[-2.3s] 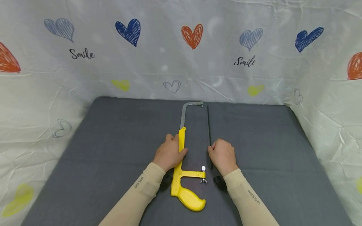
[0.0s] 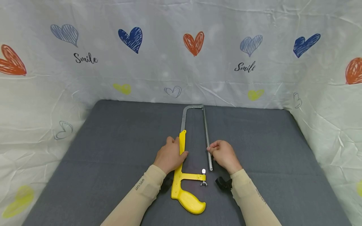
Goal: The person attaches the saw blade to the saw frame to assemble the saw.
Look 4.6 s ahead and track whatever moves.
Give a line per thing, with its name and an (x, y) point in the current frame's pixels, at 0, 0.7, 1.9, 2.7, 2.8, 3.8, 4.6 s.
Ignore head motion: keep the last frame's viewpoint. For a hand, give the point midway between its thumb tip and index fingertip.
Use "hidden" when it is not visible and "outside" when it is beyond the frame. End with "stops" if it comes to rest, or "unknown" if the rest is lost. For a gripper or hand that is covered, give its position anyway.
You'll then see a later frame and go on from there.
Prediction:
thin metal saw blade: (207, 137) (206, 136) (202, 144) (203, 139) (203, 139) (199, 139) (199, 139)
right hand: (198, 148) (196, 147) (190, 155) (191, 151) (191, 151) (186, 181) (184, 183)

